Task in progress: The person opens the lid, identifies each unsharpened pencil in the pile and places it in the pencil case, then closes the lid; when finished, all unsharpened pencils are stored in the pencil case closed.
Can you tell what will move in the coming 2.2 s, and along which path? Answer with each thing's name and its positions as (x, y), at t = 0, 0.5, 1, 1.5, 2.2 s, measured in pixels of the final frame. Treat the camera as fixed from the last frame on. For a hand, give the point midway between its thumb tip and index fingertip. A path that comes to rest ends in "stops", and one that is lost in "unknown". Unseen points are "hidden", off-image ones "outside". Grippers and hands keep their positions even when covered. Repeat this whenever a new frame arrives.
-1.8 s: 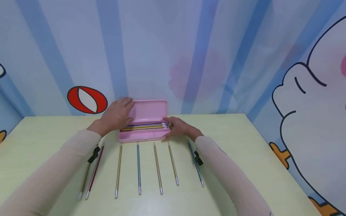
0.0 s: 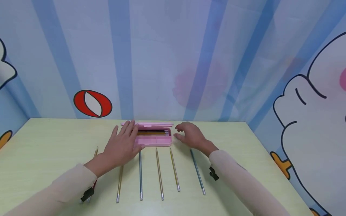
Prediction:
left hand: (143, 134) (143, 142) (143, 145) (147, 141) (147, 141)
right hand: (174, 130) (160, 128) (154, 138) (154, 141) unknown

